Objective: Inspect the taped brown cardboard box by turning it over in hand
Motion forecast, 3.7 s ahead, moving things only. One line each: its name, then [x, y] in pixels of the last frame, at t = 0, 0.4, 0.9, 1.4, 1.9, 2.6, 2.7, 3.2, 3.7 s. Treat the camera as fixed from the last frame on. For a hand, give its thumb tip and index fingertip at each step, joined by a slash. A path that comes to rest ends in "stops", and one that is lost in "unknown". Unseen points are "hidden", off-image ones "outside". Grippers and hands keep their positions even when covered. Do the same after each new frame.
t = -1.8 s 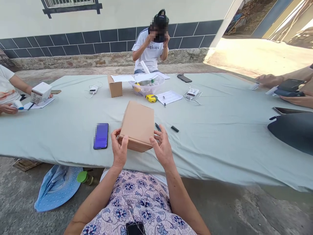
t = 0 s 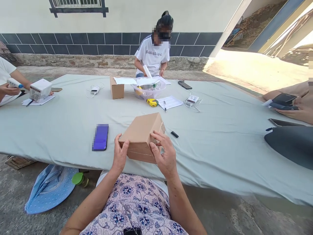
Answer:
taped brown cardboard box: [143, 137] [143, 135] [144, 132] [143, 132] [142, 131] [143, 133] [143, 132] [144, 131] [143, 135]
left hand: [126, 138]/[121, 134] [129, 141]/[125, 136] [136, 140]/[131, 131] [138, 141]/[133, 132] [128, 137]/[129, 132] [127, 139]/[132, 135] [126, 140]/[132, 135] [128, 135]/[133, 132] [124, 122]/[128, 123]
right hand: [151, 143]/[151, 134] [143, 145]/[145, 135] [140, 145]/[140, 134] [143, 147]/[140, 137] [149, 150]/[153, 134] [152, 149]/[154, 134] [151, 149]/[153, 134] [154, 145]/[155, 131] [145, 130]/[146, 125]

